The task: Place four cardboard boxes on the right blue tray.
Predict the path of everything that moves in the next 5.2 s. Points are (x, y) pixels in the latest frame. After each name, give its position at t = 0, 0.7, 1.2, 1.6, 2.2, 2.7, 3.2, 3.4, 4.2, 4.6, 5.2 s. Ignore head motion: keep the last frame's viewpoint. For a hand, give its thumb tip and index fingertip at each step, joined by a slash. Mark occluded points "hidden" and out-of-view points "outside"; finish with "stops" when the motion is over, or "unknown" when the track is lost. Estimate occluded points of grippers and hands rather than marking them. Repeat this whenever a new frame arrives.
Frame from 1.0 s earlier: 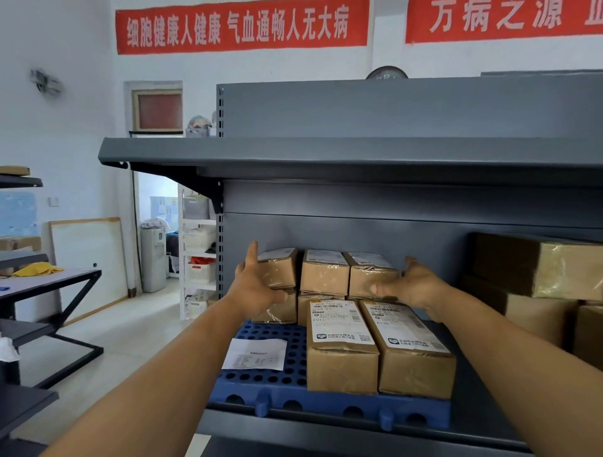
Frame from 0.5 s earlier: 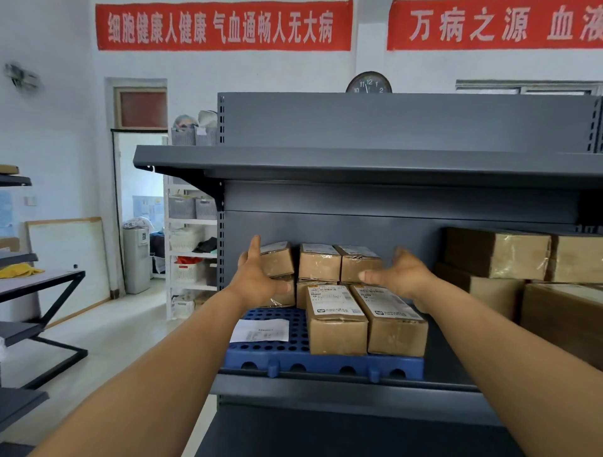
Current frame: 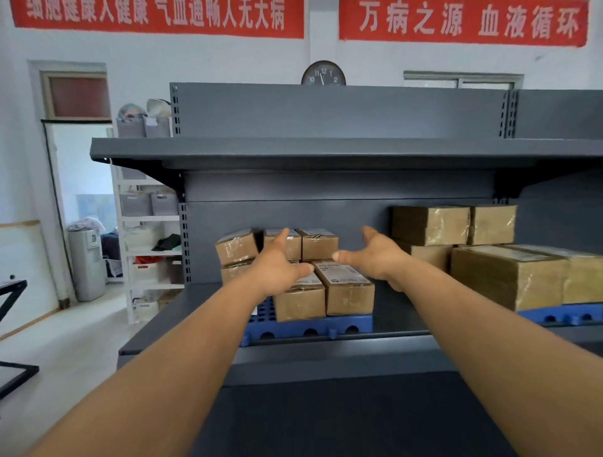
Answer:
taped cardboard box with shipping label: (509, 276) (509, 276) (509, 276) (509, 276) (509, 276) (509, 276) (512, 284) (515, 284) (522, 280) (512, 282) (527, 280)
cardboard box with yellowish tape: (577, 273) (577, 273) (577, 273) (577, 273) (577, 273) (577, 273) (582, 276) (585, 278) (562, 270) (518, 258) (518, 262)
small taped cardboard box: (492, 224) (492, 224) (492, 224) (494, 223) (482, 223) (508, 222) stops
left hand: (311, 266)/(285, 225) (435, 261)/(412, 211) (462, 238)/(424, 212) (440, 226)/(420, 216) (431, 227)/(421, 222) (464, 228)/(416, 219) (568, 260)/(503, 247) (563, 272)/(507, 249) (555, 266)/(507, 248) (545, 269)/(498, 250) (567, 264)/(508, 260)
right hand: (331, 253)/(363, 222) (490, 259)/(490, 216) (532, 225)/(528, 220) (507, 229)/(508, 223) (494, 224)/(488, 223) (529, 235)/(508, 222) (574, 265)/(542, 247) (570, 264)/(549, 247) (575, 265)/(560, 244) (537, 256)/(528, 239) (554, 239)/(534, 243)

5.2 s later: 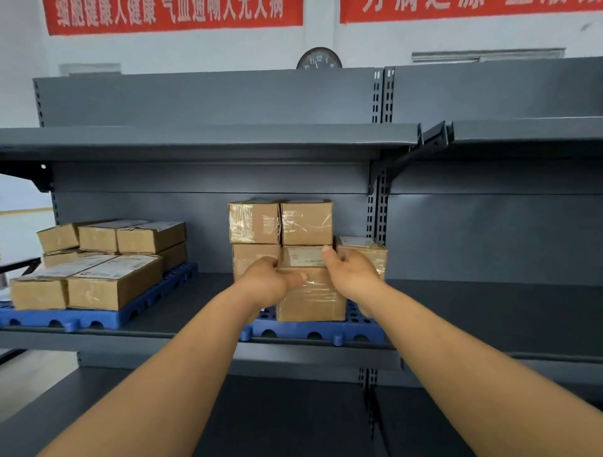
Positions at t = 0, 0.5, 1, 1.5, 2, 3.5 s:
taped cardboard box with shipping label: (311, 288) (354, 268) (376, 230) (361, 224) stops
left hand: (313, 273)/(283, 264) (353, 251)/(337, 245) (366, 226)/(345, 195) (347, 210)/(330, 189) (266, 213)/(218, 201) (253, 256)/(239, 253)
right hand: (325, 243)/(337, 247) (392, 211)/(386, 224) (386, 220)/(404, 204) (369, 210)/(383, 199) (355, 212)/(377, 214) (338, 246)/(370, 255)

